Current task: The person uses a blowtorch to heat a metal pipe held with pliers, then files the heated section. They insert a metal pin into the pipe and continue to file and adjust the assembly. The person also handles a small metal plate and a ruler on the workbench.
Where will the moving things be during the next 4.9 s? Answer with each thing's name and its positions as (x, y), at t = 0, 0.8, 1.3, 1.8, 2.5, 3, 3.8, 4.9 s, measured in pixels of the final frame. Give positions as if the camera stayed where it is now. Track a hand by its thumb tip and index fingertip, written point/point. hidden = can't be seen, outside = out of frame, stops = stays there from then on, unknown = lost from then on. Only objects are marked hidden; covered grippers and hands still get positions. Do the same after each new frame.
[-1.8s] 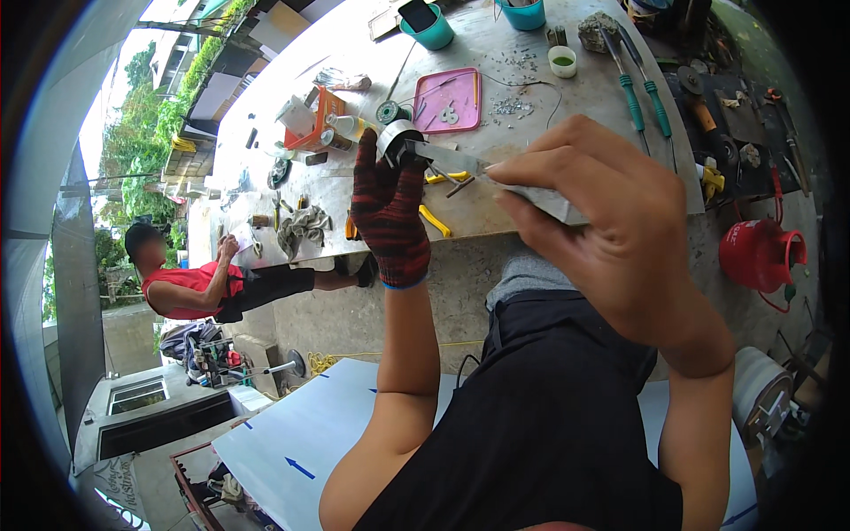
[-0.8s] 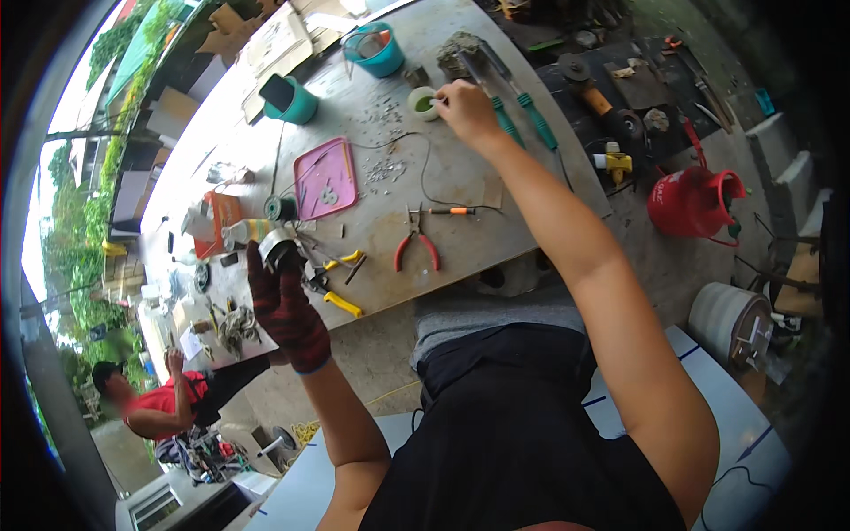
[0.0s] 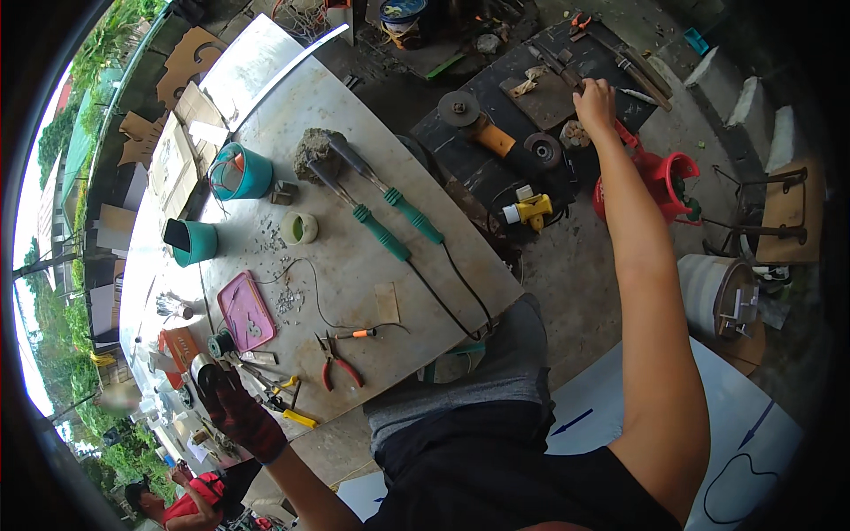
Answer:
curved metal band piece: (206, 370) (218, 341) (195, 409) (195, 458) (193, 469) (189, 462) stops
dark rusty blowtorch: (559, 69) (563, 34) (256, 499) outside outside outside outside outside
left hand: (218, 392)/(203, 371) (230, 357)/(211, 343) (210, 425)/(179, 406) (219, 471)/(184, 455) (215, 482)/(179, 467) (214, 476)/(181, 462) (215, 481)/(185, 459) (215, 474)/(187, 455)
right hand: (575, 93)/(584, 82) (575, 71)/(585, 64) (380, 469)/(345, 444) (356, 519)/(315, 510) outside/(309, 524) outside stops

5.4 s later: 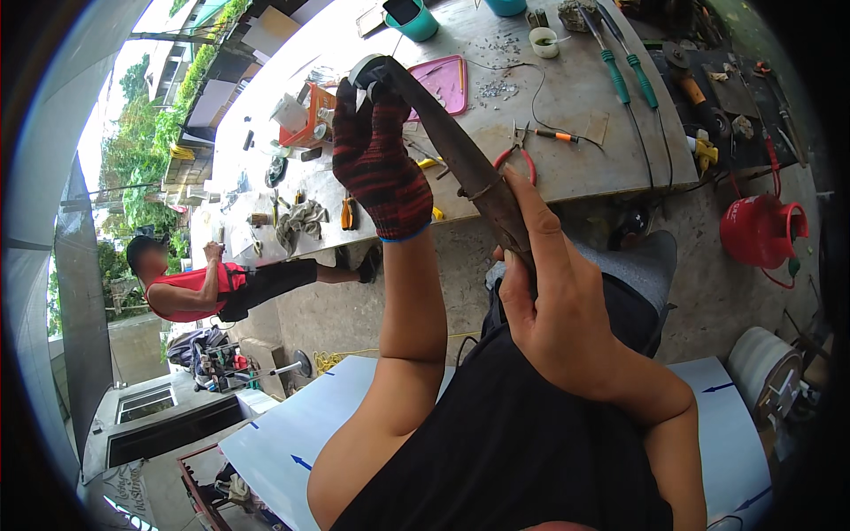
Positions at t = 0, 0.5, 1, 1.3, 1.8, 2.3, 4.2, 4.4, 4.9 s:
curved metal band piece: (371, 73) (370, 75) (373, 78) (340, 124) (321, 171) (324, 168) stops
dark rusty blowtorch: (464, 162) (465, 163) (472, 162) (422, 183) (378, 219) stops
left hand: (385, 96)/(353, 80) (385, 97)/(344, 83) (385, 100)/(346, 85) (353, 141)/(318, 132) (331, 190)/(312, 176) (335, 186)/(320, 172) (336, 182)/(310, 168) (335, 181)/(311, 169) (329, 184)/(313, 167)
right hand: (519, 255)/(525, 169) (519, 259)/(524, 173) (527, 258)/(527, 169) (484, 261)/(468, 181) (445, 281)/(410, 211) (439, 281)/(407, 212) (436, 293)/(415, 219) stops

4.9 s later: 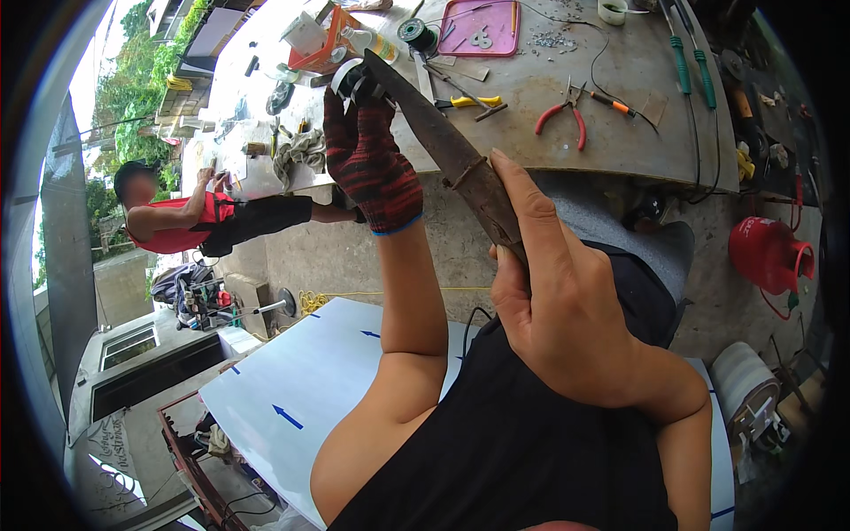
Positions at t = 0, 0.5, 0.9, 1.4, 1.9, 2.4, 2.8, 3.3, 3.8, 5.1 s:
curved metal band piece: (352, 78) (347, 79) (350, 80) (350, 78) (351, 77) (351, 77) (354, 79) (431, 79) (464, 81) (561, 97)
dark rusty blowtorch: (450, 151) (441, 155) (440, 162) (441, 163) (441, 161) (447, 161) (474, 172) (682, 107) (700, 101) hidden
left hand: (361, 102)/(340, 82) (365, 103)/(334, 83) (364, 106)/(337, 83) (363, 105)/(335, 82) (364, 103)/(333, 82) (367, 103)/(335, 83) (368, 103)/(333, 82) (439, 95)/(398, 59) (472, 103)/(432, 53) (551, 105)/(547, 76)
right hand: (512, 263)/(506, 159) (507, 270)/(501, 169) (507, 273)/(499, 174) (497, 283)/(501, 167) (512, 272)/(502, 173) (515, 275)/(510, 172) (540, 282)/(537, 184) (686, 244)/(705, 169) (703, 220)/(721, 161) (786, 143)/(784, 133)

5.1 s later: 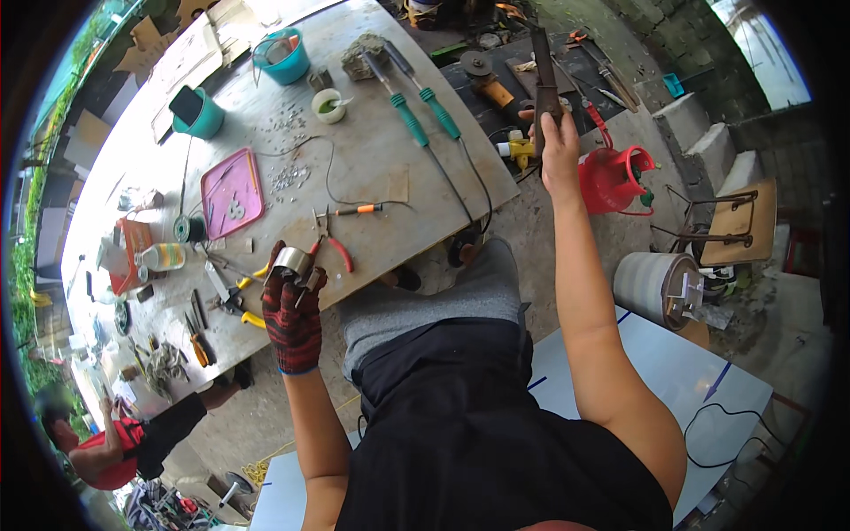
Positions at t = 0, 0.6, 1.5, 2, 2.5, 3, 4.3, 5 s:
curved metal band piece: (295, 265) (324, 190) (330, 185) (337, 178) (347, 170) (502, 235) (504, 317) (497, 316)
dark rusty blowtorch: (546, 82) (575, 65) (553, 62) (552, 62) (558, 60) (558, 105) (558, 105) hidden
left hand: (286, 288)/(280, 247) (325, 187)/(305, 174) (339, 177)/(313, 166) (342, 170)/(317, 165) (340, 172)/(336, 156) (482, 243)/(509, 199) (485, 329)/(513, 281) (487, 335)/(490, 282)
right hand: (545, 115)/(540, 105) (577, 89)/(584, 81) (559, 84)/(564, 73) (558, 84)/(565, 72) (561, 84)/(576, 76) (572, 223)/(582, 197) (524, 334)/(537, 306) (515, 332)/(509, 311)

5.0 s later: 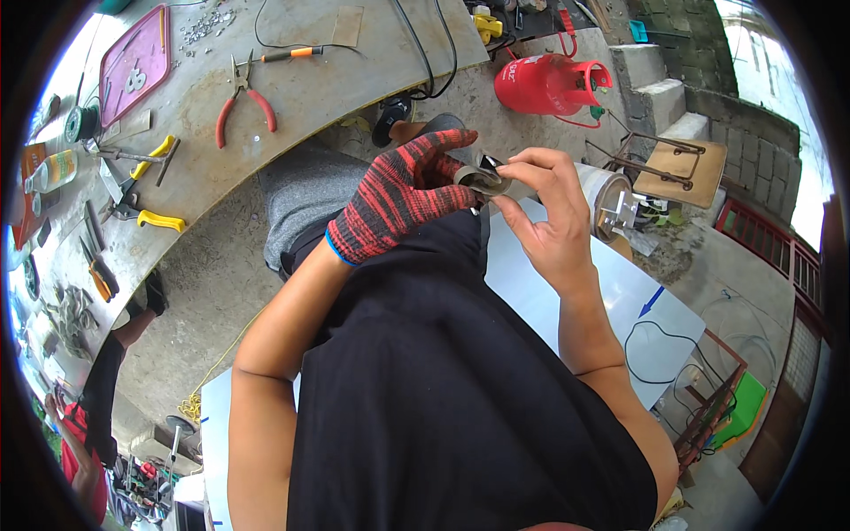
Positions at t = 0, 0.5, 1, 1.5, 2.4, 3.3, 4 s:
curved metal band piece: (483, 178) (480, 186) (476, 185) (476, 187) (478, 188) (471, 191) (474, 183)
left hand: (471, 200)/(471, 137) (467, 206)/(463, 142) (463, 206)/(461, 141) (465, 210)/(466, 154) (481, 224)/(473, 157) (476, 228)/(462, 162) (465, 217)/(461, 154)
right hand: (502, 200)/(508, 170) (496, 206)/(500, 177) (495, 206)/(499, 177) (495, 207)/(495, 178) (493, 210)/(505, 178) (491, 210)/(526, 172) (492, 212)/(545, 170)

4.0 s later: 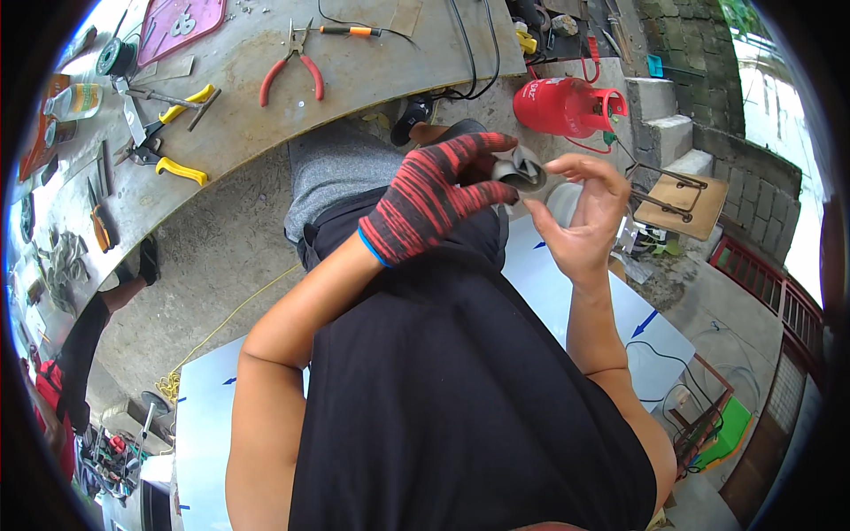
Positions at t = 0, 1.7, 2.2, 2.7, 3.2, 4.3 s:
curved metal band piece: (521, 171) (334, 70) (93, 206) (88, 221) (88, 201) (76, 216)
left hand: (511, 200)/(509, 145) (331, 101)/(314, 70) (109, 203)/(94, 206) (93, 222)/(92, 219) (91, 205)/(91, 206) (172, 133)/(163, 122)
right hand: (531, 201)/(588, 166) (527, 176)/(539, 138) (480, 159)/(480, 114) (462, 166)/(452, 129) (467, 175)/(458, 146) (490, 189)/(492, 175)

